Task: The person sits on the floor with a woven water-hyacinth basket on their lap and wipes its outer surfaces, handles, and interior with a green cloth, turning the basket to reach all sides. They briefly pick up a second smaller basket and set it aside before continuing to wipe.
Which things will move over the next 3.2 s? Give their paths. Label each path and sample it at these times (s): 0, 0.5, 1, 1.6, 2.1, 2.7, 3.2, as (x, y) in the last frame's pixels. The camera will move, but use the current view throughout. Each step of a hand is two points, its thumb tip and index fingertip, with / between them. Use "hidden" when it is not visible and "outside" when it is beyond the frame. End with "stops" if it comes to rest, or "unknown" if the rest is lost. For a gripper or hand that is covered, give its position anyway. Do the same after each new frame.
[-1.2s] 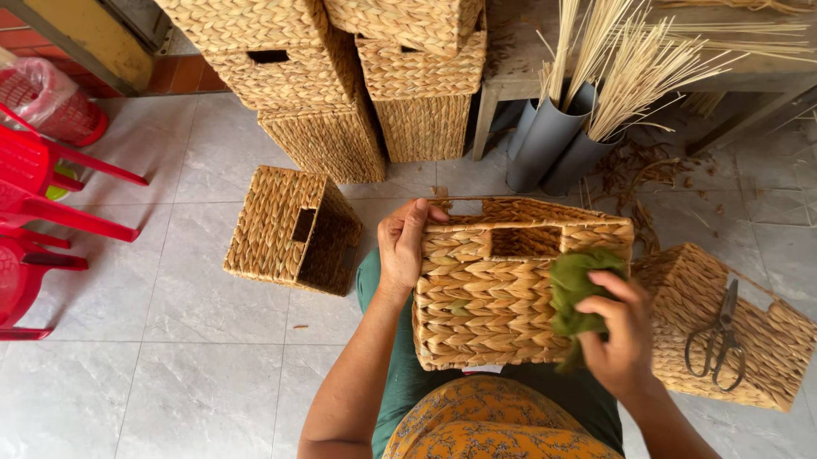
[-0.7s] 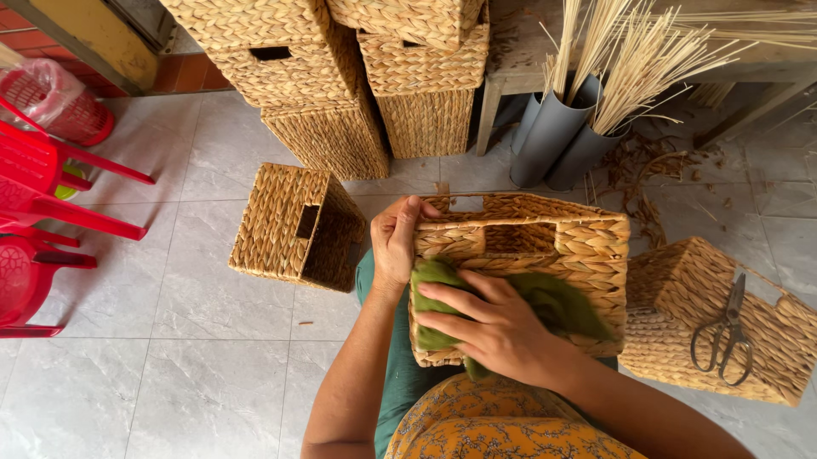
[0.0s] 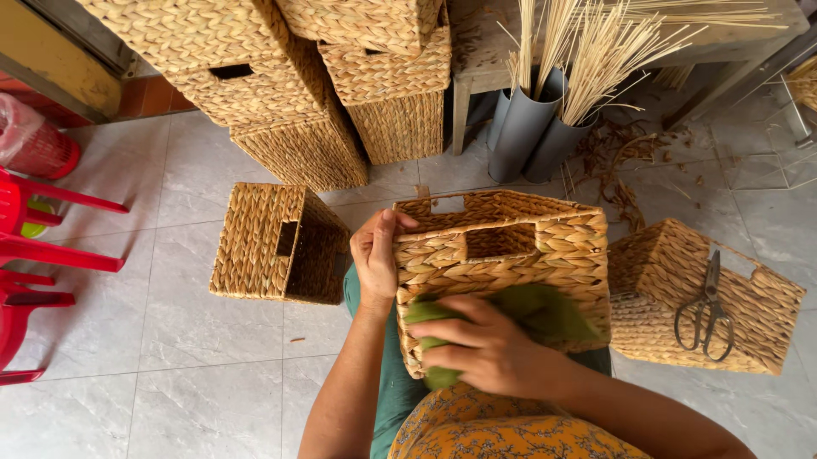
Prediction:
green cloth: (492, 325) (539, 319) (513, 287) (559, 286) (465, 327) (574, 317) (453, 336)
left hand: (386, 211)/(411, 228) (386, 216)/(410, 232) (379, 216)/(403, 229) (381, 218)/(405, 233) (368, 213)/(394, 226) (391, 214)/(416, 230) (379, 212)/(405, 225)
right hand: (450, 361)/(433, 358) (503, 345)/(503, 337) (457, 301)/(463, 285) (543, 283)/(531, 273) (419, 363)/(396, 360) (561, 348)/(548, 327) (416, 366)/(382, 362)

